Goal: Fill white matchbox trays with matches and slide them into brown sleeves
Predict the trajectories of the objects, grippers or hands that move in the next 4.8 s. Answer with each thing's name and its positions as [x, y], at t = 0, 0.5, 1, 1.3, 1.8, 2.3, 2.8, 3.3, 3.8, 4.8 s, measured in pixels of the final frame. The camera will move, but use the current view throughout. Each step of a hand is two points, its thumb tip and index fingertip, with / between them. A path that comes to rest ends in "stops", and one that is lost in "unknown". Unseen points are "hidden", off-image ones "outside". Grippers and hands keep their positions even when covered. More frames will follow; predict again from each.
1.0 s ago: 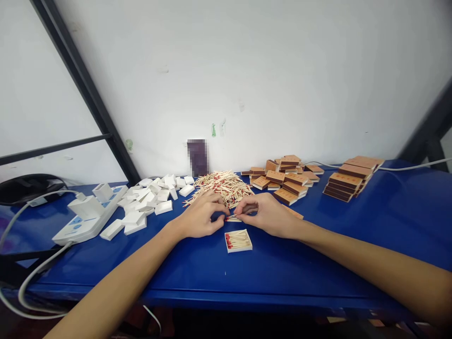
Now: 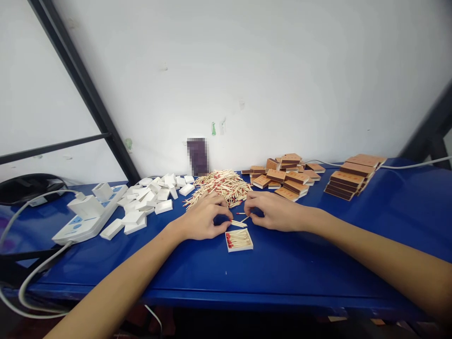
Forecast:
small bunch of red-tipped matches: [239, 224] [237, 224] [237, 223] [237, 223] [238, 221] [235, 220] [235, 220] [237, 218] [239, 228] [238, 238]
left hand: [230, 224]/[233, 224] [229, 224]/[231, 224] [228, 224]/[231, 223] [229, 224]/[231, 223] [233, 223]/[231, 223] [233, 222]/[230, 221] [232, 222]/[228, 221] [231, 222]/[227, 223] [232, 235]/[229, 233] [236, 233]/[222, 233]
right hand: [252, 215]/[249, 219] [248, 213]/[248, 214] [250, 221]/[249, 223] [245, 213]/[246, 214] [239, 210]/[242, 220] [238, 219]/[236, 224] [240, 220]/[239, 223] [237, 220]/[237, 223] [241, 232]/[239, 233] [244, 224]/[241, 228]

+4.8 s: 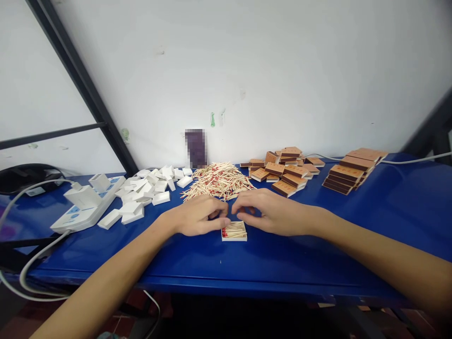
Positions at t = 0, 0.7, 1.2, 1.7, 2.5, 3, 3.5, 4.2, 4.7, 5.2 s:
brown matchbox sleeve: [284, 201] [284, 201] [284, 201] [284, 201] [279, 212] [258, 235] [260, 233] [253, 229] stops
left hand: [231, 225]/[218, 224] [220, 223]/[213, 226] [223, 225]/[216, 226] [233, 243]/[221, 226] unknown
right hand: [239, 216]/[236, 220] [238, 219]/[241, 223] [245, 217]/[243, 224] [244, 231]/[246, 229] [278, 219]/[275, 216] [250, 249]/[230, 215] [260, 248]/[232, 219] [253, 240]/[235, 217] [250, 240]/[236, 217] [249, 245]/[236, 217]

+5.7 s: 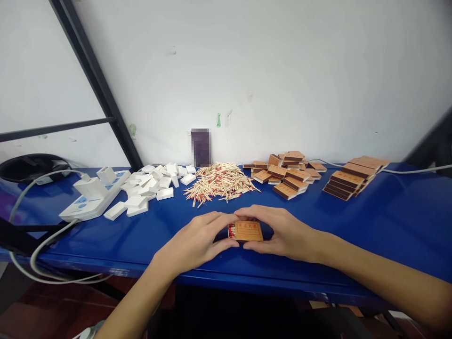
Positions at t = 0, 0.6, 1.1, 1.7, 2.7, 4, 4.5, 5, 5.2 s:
white matchbox tray: [236, 231] [237, 236] [237, 238] [247, 221] hidden hidden hidden hidden hidden
brown matchbox sleeve: [249, 231] [249, 237] [251, 240] [261, 221] [350, 171] stops
white matchbox tray: hidden hidden hidden hidden hidden hidden [185, 172] [236, 235] [238, 238]
left hand: [236, 244]/[239, 223] [243, 252]/[233, 231] [245, 256]/[235, 233] [241, 246]/[234, 242] unknown
right hand: [247, 246]/[235, 219] [247, 252]/[233, 239] [247, 251]/[236, 239] [259, 230]/[248, 217] [342, 175]/[343, 172] [242, 200]/[245, 199] [236, 202]/[231, 204] [243, 213]/[237, 212] [244, 205]/[238, 209]

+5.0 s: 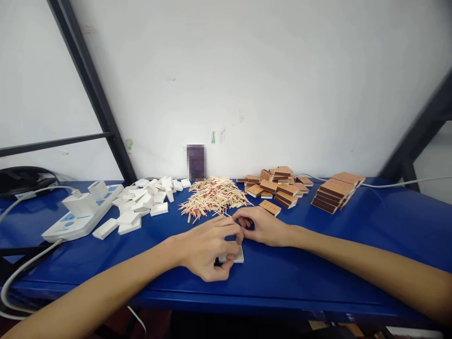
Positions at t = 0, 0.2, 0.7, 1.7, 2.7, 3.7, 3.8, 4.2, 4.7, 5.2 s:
left hand: [229, 263]/[229, 264] [233, 255]/[235, 251] [220, 218]/[224, 219] [231, 232]/[227, 229] [220, 229]/[225, 229] stops
right hand: [239, 229]/[233, 228] [240, 221]/[233, 224] [240, 227]/[228, 232] [236, 234]/[231, 235] [248, 218]/[238, 217] [244, 230]/[235, 228] [244, 232]/[233, 226] [243, 234]/[229, 227] [238, 238]/[226, 239] [244, 234]/[232, 247]

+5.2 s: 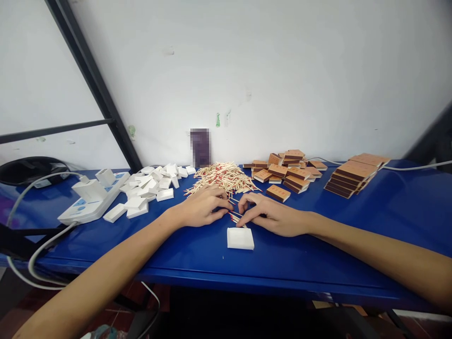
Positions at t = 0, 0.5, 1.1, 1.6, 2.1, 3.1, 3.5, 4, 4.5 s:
left hand: [227, 212]/[232, 212] [227, 213]/[231, 214] [226, 214]/[231, 215] [229, 214]/[231, 215] [229, 213]/[233, 214] [223, 208]/[231, 206] [223, 209]/[233, 211] [219, 208]/[236, 212] [219, 207]/[235, 209]
right hand: [250, 217]/[237, 230] [243, 220]/[241, 220] [243, 216]/[242, 217] [243, 216]/[242, 218] [244, 219]/[241, 220] [246, 212]/[232, 211] [247, 210]/[234, 210] [250, 212]/[237, 210] [250, 210]/[239, 211]

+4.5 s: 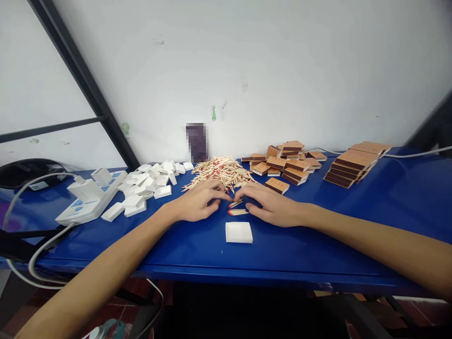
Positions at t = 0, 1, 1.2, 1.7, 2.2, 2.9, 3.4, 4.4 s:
left hand: [217, 202]/[233, 204] [215, 198]/[226, 200] [217, 200]/[228, 201] [215, 200]/[229, 199] [216, 200]/[229, 196] [226, 203]/[234, 193] [226, 204]/[234, 196] [235, 212]/[230, 207]
right hand: [248, 204]/[237, 205] [242, 205]/[231, 201] [242, 204]/[233, 201] [240, 211]/[227, 204] [241, 203]/[237, 209] [242, 201]/[238, 203] [243, 202]/[240, 208] [238, 208]/[233, 208]

